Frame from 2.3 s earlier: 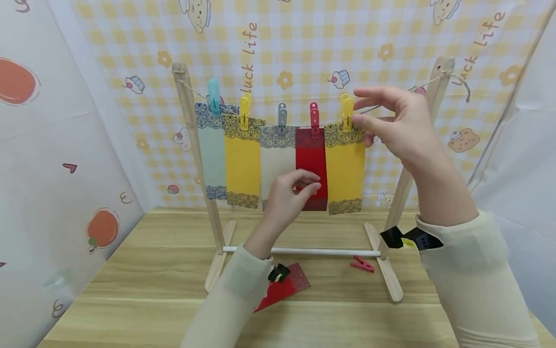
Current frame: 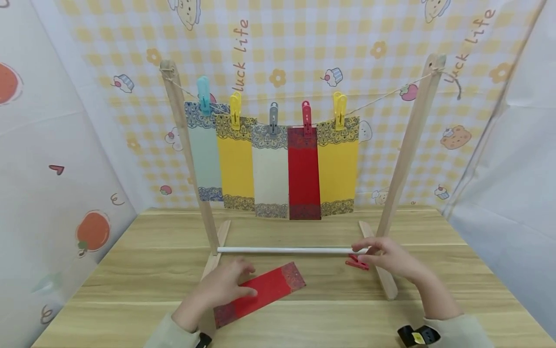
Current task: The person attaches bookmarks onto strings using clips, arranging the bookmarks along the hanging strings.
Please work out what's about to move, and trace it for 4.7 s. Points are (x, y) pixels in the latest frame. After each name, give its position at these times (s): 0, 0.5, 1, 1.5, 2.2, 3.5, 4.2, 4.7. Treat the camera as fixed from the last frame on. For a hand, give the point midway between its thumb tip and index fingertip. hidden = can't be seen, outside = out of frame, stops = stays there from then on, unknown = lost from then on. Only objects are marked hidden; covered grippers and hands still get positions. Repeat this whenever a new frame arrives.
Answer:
red bookmark with lace pattern: (260, 293) (257, 291) (257, 290) (255, 290) (258, 293) (280, 291) (295, 276) (306, 257)
red plastic clip: (358, 263) (357, 264) (359, 266) (358, 268) (358, 274) (364, 272) (367, 255) (373, 242)
left hand: (254, 287) (250, 296) (246, 301) (247, 301) (251, 300) (268, 292) (282, 278) (291, 265)
right hand: (352, 255) (349, 266) (351, 277) (351, 280) (354, 285) (357, 274) (359, 257) (365, 241)

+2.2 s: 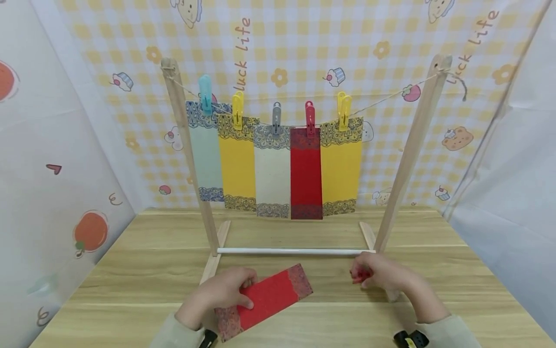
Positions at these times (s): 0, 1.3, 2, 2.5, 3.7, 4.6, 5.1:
red bookmark with lace pattern: (265, 300) (279, 296) (296, 279) (308, 261) (354, 218) (368, 188) (369, 177)
red plastic clip: (361, 276) (366, 274) (370, 257) (376, 244) (395, 165) (398, 110) (398, 85)
left hand: (252, 302) (269, 294) (283, 280) (293, 266) (333, 230) (350, 205) (352, 194)
right hand: (356, 286) (358, 276) (361, 259) (368, 242) (394, 157) (394, 98) (399, 71)

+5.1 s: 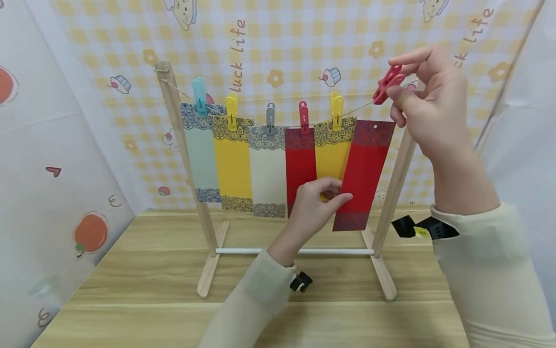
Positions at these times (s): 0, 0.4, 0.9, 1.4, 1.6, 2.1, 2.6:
red bookmark with lace pattern: (363, 176) (369, 171) (369, 172) (368, 170) (368, 171) (369, 170) (375, 164)
red plastic clip: (387, 85) (390, 77) (386, 92) (384, 101) (381, 107) (379, 107) (378, 103)
right hand: (390, 71) (389, 61) (384, 78) (381, 89) (378, 94) (374, 94) (379, 92)

